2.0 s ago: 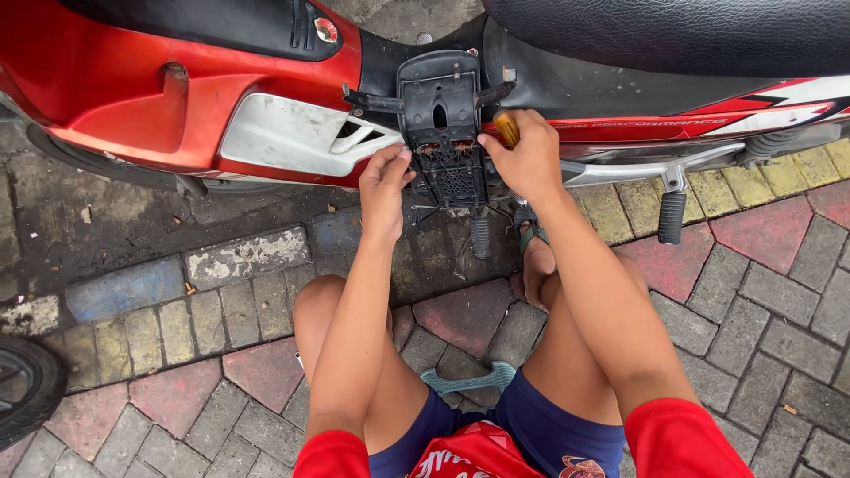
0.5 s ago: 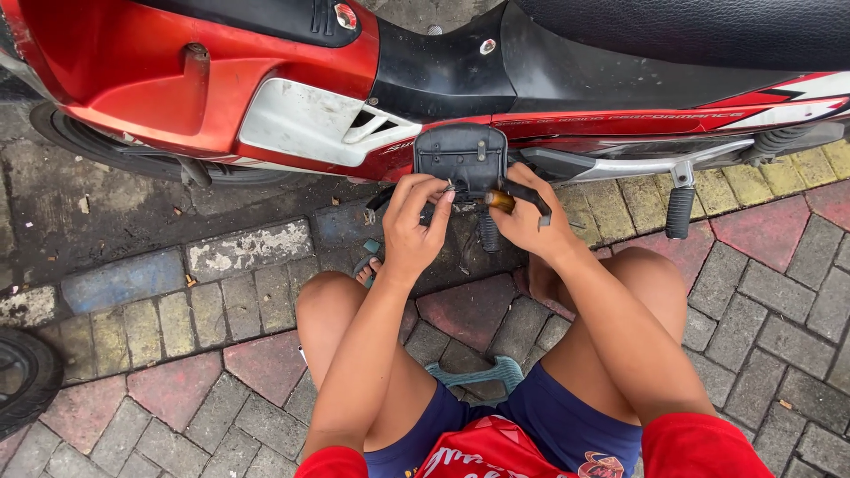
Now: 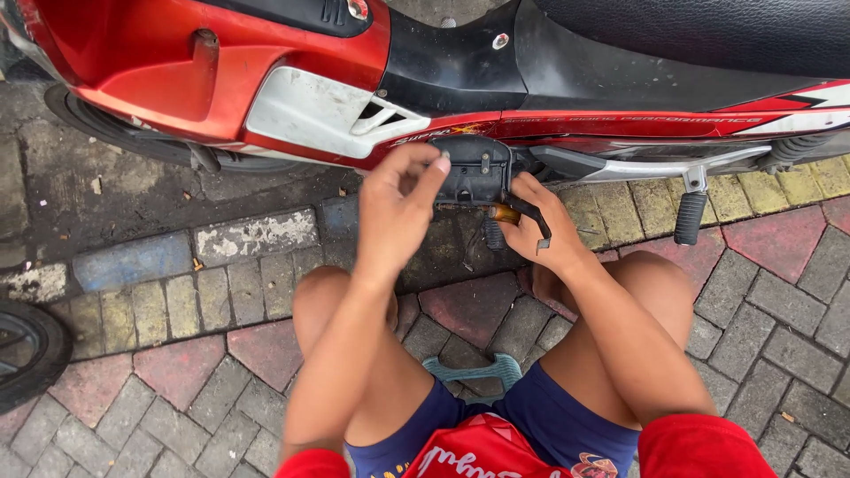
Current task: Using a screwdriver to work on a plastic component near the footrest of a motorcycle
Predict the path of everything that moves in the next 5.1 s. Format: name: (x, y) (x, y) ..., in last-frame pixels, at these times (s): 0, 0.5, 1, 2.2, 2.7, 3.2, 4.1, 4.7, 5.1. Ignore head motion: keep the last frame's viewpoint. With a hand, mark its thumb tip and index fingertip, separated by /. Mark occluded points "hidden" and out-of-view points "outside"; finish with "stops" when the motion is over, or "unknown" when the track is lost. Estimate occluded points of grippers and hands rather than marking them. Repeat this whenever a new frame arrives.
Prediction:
amber-handled screwdriver: (506, 214) (512, 218) (507, 216) (501, 221) (520, 225) (760, 196) (533, 118) (638, 99) (636, 100)
left hand: (437, 160)/(440, 154) (437, 165)/(441, 159) (430, 167)/(431, 165) (421, 171)/(424, 167) (435, 169)/(434, 164) (448, 168)/(449, 163) (450, 170)/(451, 168) (449, 176)/(449, 174) (450, 181)/(447, 181)
right hand: (503, 206)/(501, 195) (504, 210)/(502, 187) (500, 208)/(498, 186) (503, 220)/(498, 199) (513, 236)/(517, 202) (803, 191)/(786, 165) (474, 111)/(502, 101) (570, 72)/(598, 69) (570, 82)/(591, 74)

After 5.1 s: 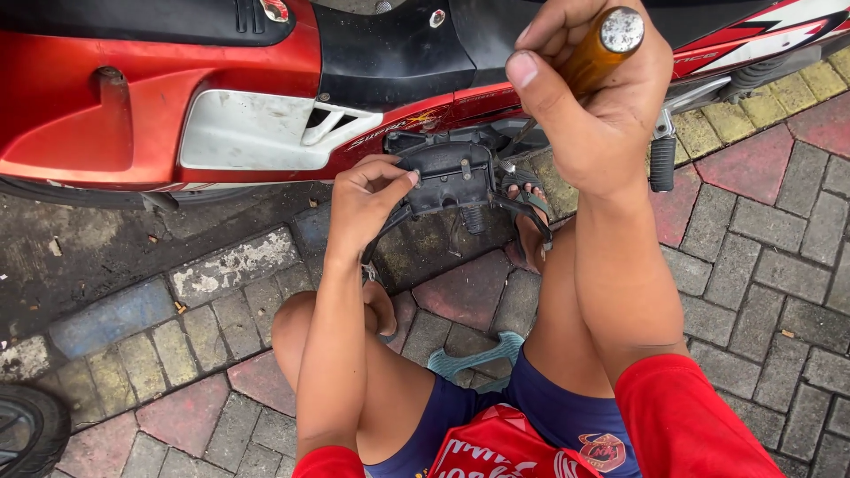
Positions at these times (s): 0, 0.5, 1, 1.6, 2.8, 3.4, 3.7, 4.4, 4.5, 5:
black plastic component with bracket arms: (448, 178) (446, 181) (408, 205) (406, 207) (402, 209) (394, 218) (442, 157) (440, 155) (440, 154) (457, 187)
amber-handled screwdriver: (591, 62) (530, 127) (417, 195) (413, 197) (418, 209) (405, 221) (389, 248) (351, 257) (350, 252) (343, 232)
left hand: (415, 178)/(412, 179) (418, 178)/(415, 183) (413, 179)/(409, 186) (415, 177)/(408, 184) (415, 184)/(406, 191) (411, 186)/(401, 193) (414, 190)/(410, 180) (414, 177)/(408, 179) (415, 175)/(408, 181) (417, 194)/(384, 197)
right hand: (515, 56)/(537, 42) (490, 157)/(475, 148) (376, 221)/(379, 213) (378, 221)/(380, 213) (383, 239)/(384, 227) (372, 249)/(376, 234) (379, 281)/(360, 254) (370, 290)/(314, 281) (351, 299)/(314, 291) (336, 267)/(298, 264)

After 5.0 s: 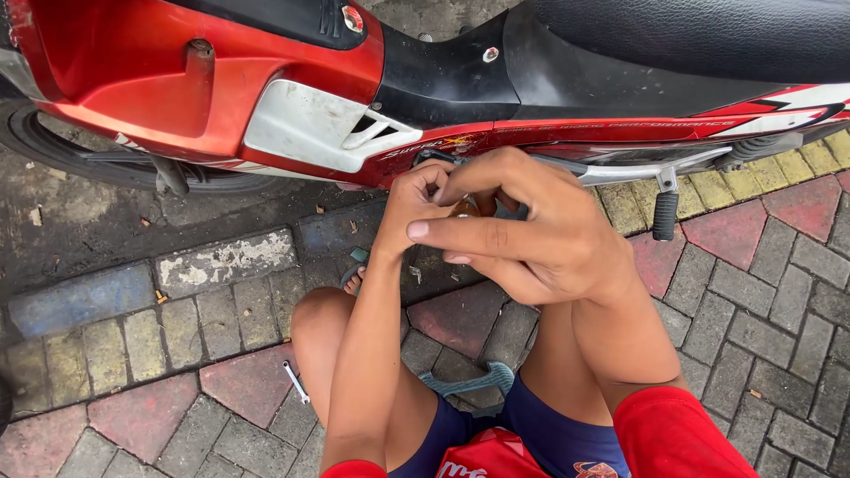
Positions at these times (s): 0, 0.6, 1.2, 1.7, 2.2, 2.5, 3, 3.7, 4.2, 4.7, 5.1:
black plastic component with bracket arms: (502, 203) (475, 193) (485, 178) (482, 174) (488, 188) (488, 188) (475, 193) (452, 208) (470, 196) (487, 176) (489, 179)
amber-handled screwdriver: (466, 208) (499, 196) (505, 195) (526, 195) (569, 188) (572, 163) (661, 133) (673, 112) (681, 97) (627, 85) (619, 81)
left hand: (461, 205)/(432, 203) (454, 183)/(451, 196) (455, 181)/(451, 199) (453, 179)/(451, 200) (455, 176)/(454, 196) (454, 171)/(457, 191) (450, 171)/(451, 182) (454, 183)/(449, 165) (447, 181)/(451, 162) (462, 158)/(463, 156) (461, 160)/(463, 159)
right hand: (451, 240)/(418, 233) (485, 210)/(451, 210) (495, 221)/(479, 206) (537, 201)/(485, 211) (570, 206)/(587, 162) (560, 175)/(575, 142) (646, 136)/(635, 94) (763, 106)/(738, 71) (680, 103)/(658, 62) (614, 87)/(624, 50) (613, 71)/(629, 43)

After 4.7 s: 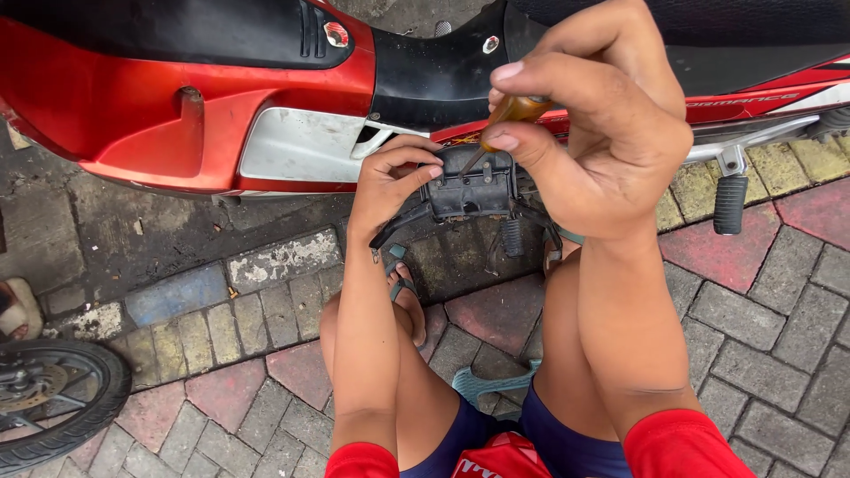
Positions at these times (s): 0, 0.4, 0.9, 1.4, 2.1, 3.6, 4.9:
black plastic component with bracket arms: (469, 185) (471, 188) (469, 194) (467, 195) (459, 198) (408, 223) (427, 211)
amber-handled screwdriver: (513, 114) (516, 106) (474, 142) (455, 148) (421, 168) hidden (342, 185)
left hand: (440, 168)/(442, 166) (439, 171)/(442, 169) (435, 168)/(442, 166) (432, 182)/(437, 174) (430, 179)/(436, 167) (424, 177)/(433, 159) (428, 169)/(434, 167)
right hand: (492, 120)/(506, 74) (504, 96)/(521, 60) (463, 148)/(467, 108) (447, 157)/(455, 115) (408, 176)/(411, 147) (328, 198)/(310, 181) (358, 176)/(291, 145)

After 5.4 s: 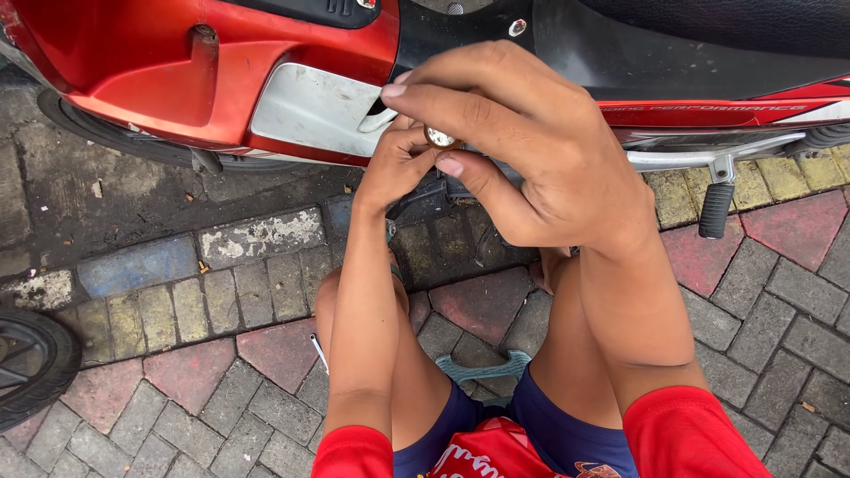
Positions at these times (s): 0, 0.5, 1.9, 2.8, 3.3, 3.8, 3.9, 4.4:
black plastic component with bracket arms: (448, 189) (447, 190) (445, 189) (437, 188) (442, 187) (467, 168) (467, 165) (471, 147)
amber-handled screwdriver: (440, 137) (450, 138) hidden (413, 136) (420, 131) (465, 78) (471, 74) (490, 53)
left hand: (446, 143)/(447, 154) (447, 145)/(455, 146) (442, 143)/(442, 135) (447, 145)/(451, 144) (432, 152)/(442, 142) (356, 147)/(429, 132) (349, 157)/(422, 133) (470, 178)/(449, 154)
right hand: (450, 145)/(395, 93) (441, 138)/(396, 92) (421, 142)/(386, 117) (412, 146)/(375, 87) (407, 145)/(397, 103) (425, 99)/(432, 37) (432, 100)/(440, 36) (448, 71)/(463, 44)

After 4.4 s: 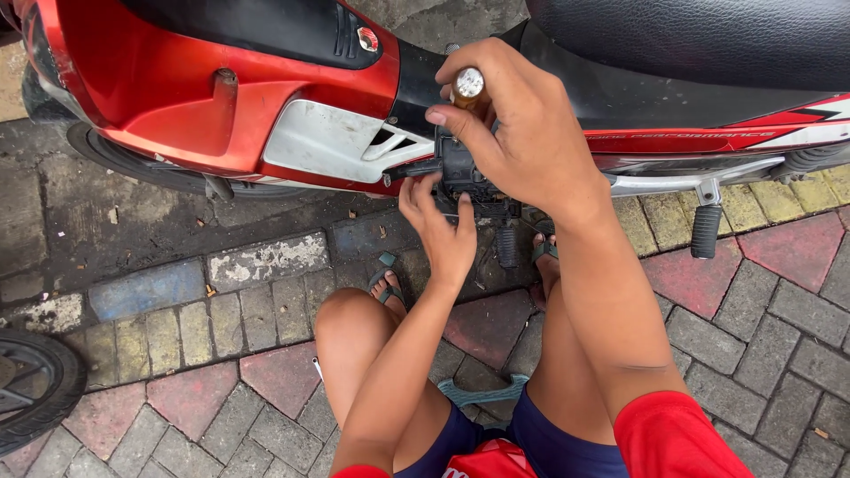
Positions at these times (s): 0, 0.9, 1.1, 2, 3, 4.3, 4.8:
black plastic component with bracket arms: (464, 171) (474, 186) (472, 192) stops
amber-handled screwdriver: (469, 90) (468, 129) (467, 137) (476, 121) (470, 122) (461, 134) (453, 139)
left hand: (464, 199)/(444, 178) (466, 180)/(449, 161) (464, 186)/(451, 170) (459, 189)/(449, 168) (457, 190)/(449, 181) stops
right hand: (434, 105)/(446, 83) (440, 148)/(443, 127) (428, 161)/(442, 132) (454, 144)/(454, 110) (452, 142)/(451, 112) (438, 158)/(441, 122) (434, 163)/(435, 131)

